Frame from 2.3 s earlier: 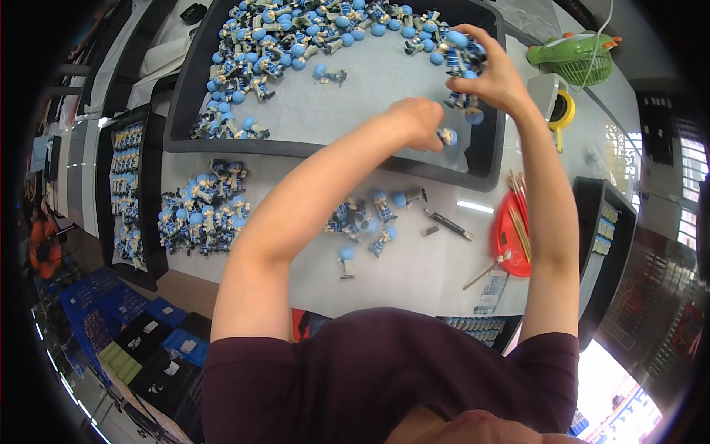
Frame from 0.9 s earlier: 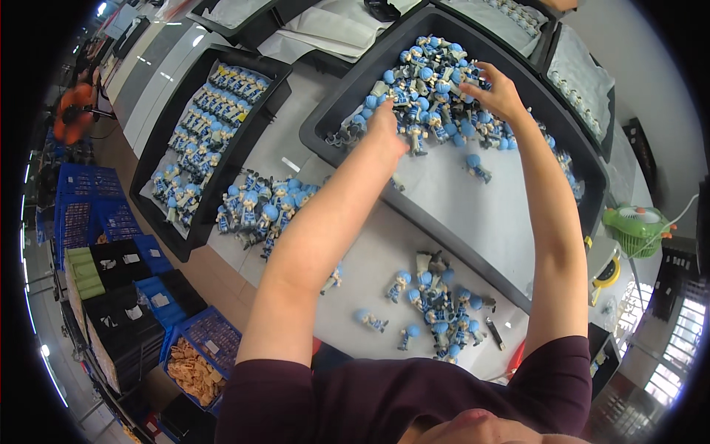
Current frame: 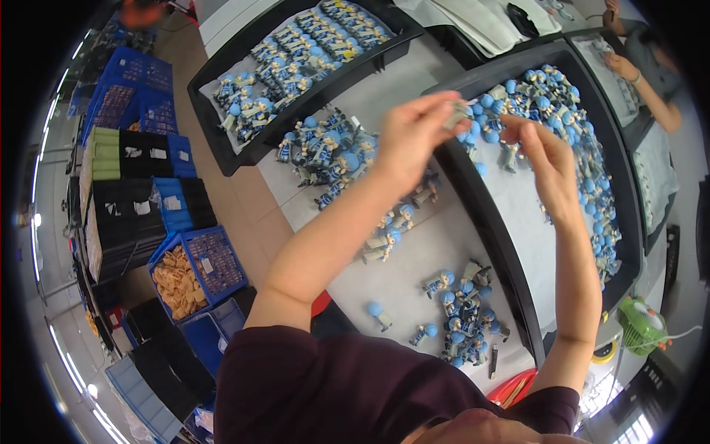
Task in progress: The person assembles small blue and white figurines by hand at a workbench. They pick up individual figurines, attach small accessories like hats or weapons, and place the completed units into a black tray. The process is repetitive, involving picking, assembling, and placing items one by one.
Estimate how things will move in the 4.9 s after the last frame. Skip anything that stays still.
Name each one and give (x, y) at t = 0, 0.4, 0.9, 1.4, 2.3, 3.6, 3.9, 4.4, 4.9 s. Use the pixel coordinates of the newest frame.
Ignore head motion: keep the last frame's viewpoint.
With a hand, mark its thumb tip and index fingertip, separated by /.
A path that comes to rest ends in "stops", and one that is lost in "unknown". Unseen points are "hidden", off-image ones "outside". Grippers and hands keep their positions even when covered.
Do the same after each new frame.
large bunch of blue-haired figurines: hidden hidden hidden hidden (560, 142) (566, 161) (571, 182) (538, 304) (463, 316)
small grey plastic cape piece: (456, 114) (395, 101) (377, 98) (370, 96) stops
left hand: (450, 106)/(457, 96) (391, 92)/(396, 90) (375, 90)/(379, 81) (533, 135)/(500, 126) (533, 121)/(515, 134) (555, 127)/(531, 129) (574, 150)/(553, 148) (538, 310)/(537, 279) (465, 308)/(464, 304)
right hand: (527, 125)/(508, 123) (571, 137)/(555, 138) (589, 130)/(603, 122) (572, 115)/(590, 111) (561, 110)/(575, 100) (567, 136)/(571, 126) (583, 159)/(585, 150) (556, 317)/(590, 282) (474, 327)/(500, 316)

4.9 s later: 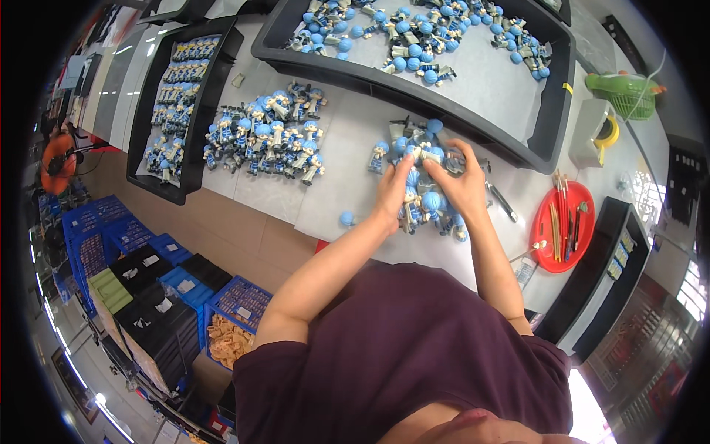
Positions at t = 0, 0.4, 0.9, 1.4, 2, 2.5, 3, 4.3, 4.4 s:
large bunch of blue-haired figurines: (425, 172) (409, 164) (422, 167) stops
blue-haired figurine with grey cape: (348, 220) (348, 220) (348, 220) (368, 218) (346, 202) (383, 268) (395, 250) (388, 248) (388, 247)
left hand: (408, 157)/(416, 162) (395, 154)/(383, 153) (377, 211)/(361, 169) (375, 227)/(368, 194) (350, 202)/(352, 189) (374, 255)/(387, 237) (387, 234)/(401, 223) stops
right hand: (428, 166)/(450, 144) (422, 164)/(449, 138) (442, 199)/(466, 170) (428, 255)/(438, 249) (391, 284)/(396, 281) (388, 277)/(397, 265) (402, 264)/(404, 250) (401, 257)/(396, 243) (401, 257)/(396, 243)

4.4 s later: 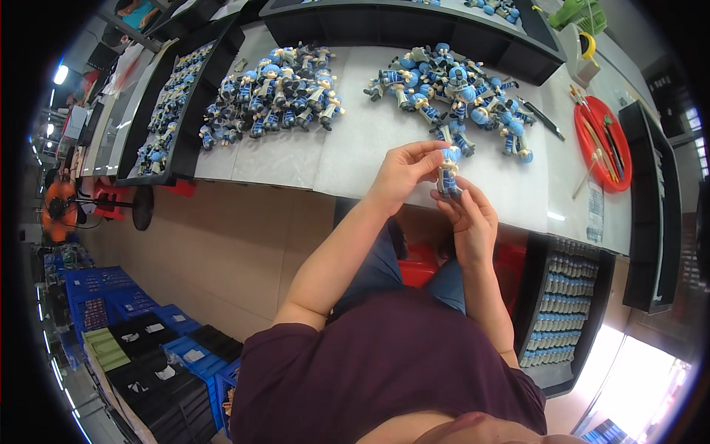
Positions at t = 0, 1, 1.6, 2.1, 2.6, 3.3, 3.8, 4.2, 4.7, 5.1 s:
blue-haired figurine with grey cape: (449, 171) (444, 174) (453, 178) (453, 180) (453, 183) (467, 191) (566, 320) (511, 379) (504, 374) hidden
left hand: (439, 153)/(449, 146) (434, 153)/(445, 148) (442, 168)/(447, 148) (442, 169)/(447, 150) (442, 172)/(448, 152) (458, 172)/(463, 166) (521, 228)/(526, 219) (517, 213)/(523, 199) (511, 223)/(519, 211) (482, 193)/(488, 184)
right hand: (468, 190)/(454, 178) (463, 193)/(460, 180) (452, 202)/(477, 178) (454, 204)/(478, 180) (452, 205)/(477, 182) (474, 218)/(495, 200) (556, 321)/(568, 316) (506, 384)/(514, 380) (500, 375)/(505, 374) (551, 338)/(558, 334)

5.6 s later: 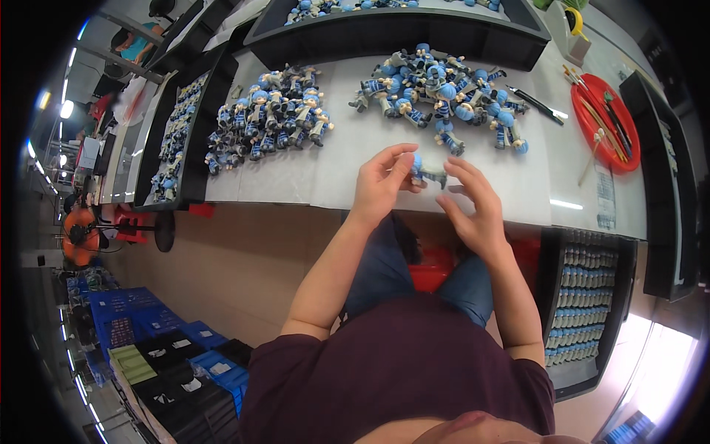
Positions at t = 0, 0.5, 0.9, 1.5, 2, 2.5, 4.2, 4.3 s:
left hand: (411, 158)/(417, 152) (413, 150)/(424, 138) (416, 152)/(426, 140) (415, 149)/(429, 143) (416, 154)/(429, 144) (414, 149)/(430, 147) (414, 154)/(425, 143) (417, 159)/(424, 143)
right hand: (449, 192)/(451, 168) (444, 177)/(441, 161) (446, 181)/(438, 169) unknown

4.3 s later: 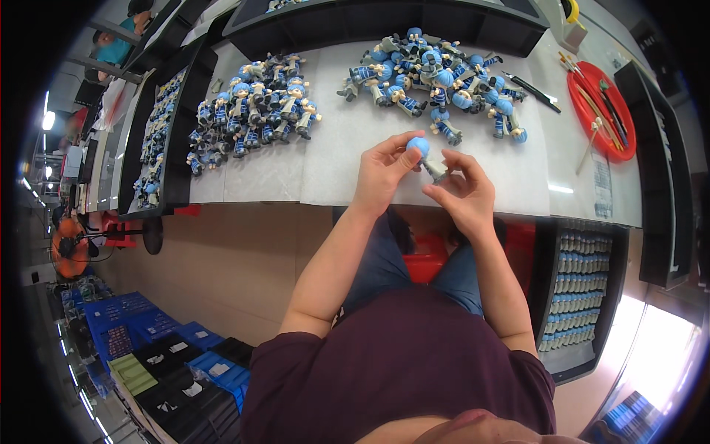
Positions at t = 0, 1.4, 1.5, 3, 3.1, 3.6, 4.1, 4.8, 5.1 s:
blue-haired figurine with grey cape: (427, 159) (579, 339) (569, 348) hidden hidden hidden hidden hidden hidden
blue-haired figurine with grey cape: (446, 127) (446, 127) (446, 127) (443, 122) (433, 135) (423, 146) (421, 149) (425, 151) (427, 150)
left hand: (413, 150)/(419, 133) (378, 144)/(384, 128) (375, 144)/(380, 127) (415, 157)/(422, 141) (406, 143)/(410, 122) (405, 137)/(414, 122) (404, 137)/(414, 123) (411, 143)/(416, 125) (416, 148)/(416, 128)
right hand: (429, 184)/(443, 152) (572, 341)/(580, 338) (566, 352)/(574, 351) (454, 146)/(457, 128) (446, 146)/(448, 136) (438, 164)/(433, 150) (438, 167)/(434, 152) (435, 168)/(435, 150) (434, 171)/(436, 146)

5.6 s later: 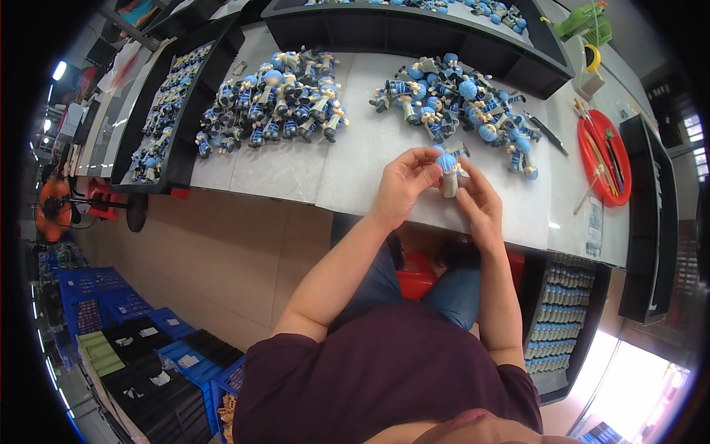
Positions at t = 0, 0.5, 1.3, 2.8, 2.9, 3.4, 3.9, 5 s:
blue-haired figurine with grey cape: (448, 173) (449, 175) (444, 175) (445, 173) (445, 173) (444, 180) (443, 177) (561, 355)
left hand: (438, 170)/(440, 154) (437, 168)/(442, 153) (433, 164)/(442, 151) (429, 157)/(439, 147) (429, 157)/(440, 147) (433, 164)/(438, 150) (428, 166)/(435, 146) (398, 159)/(407, 145)
right hand: (458, 190)/(461, 161) (464, 187)/(469, 156) (442, 202)/(458, 161) (442, 201)/(457, 164) (443, 201)/(458, 165) (450, 200)/(464, 166) (454, 196)/(461, 165) (556, 359)/(564, 356)

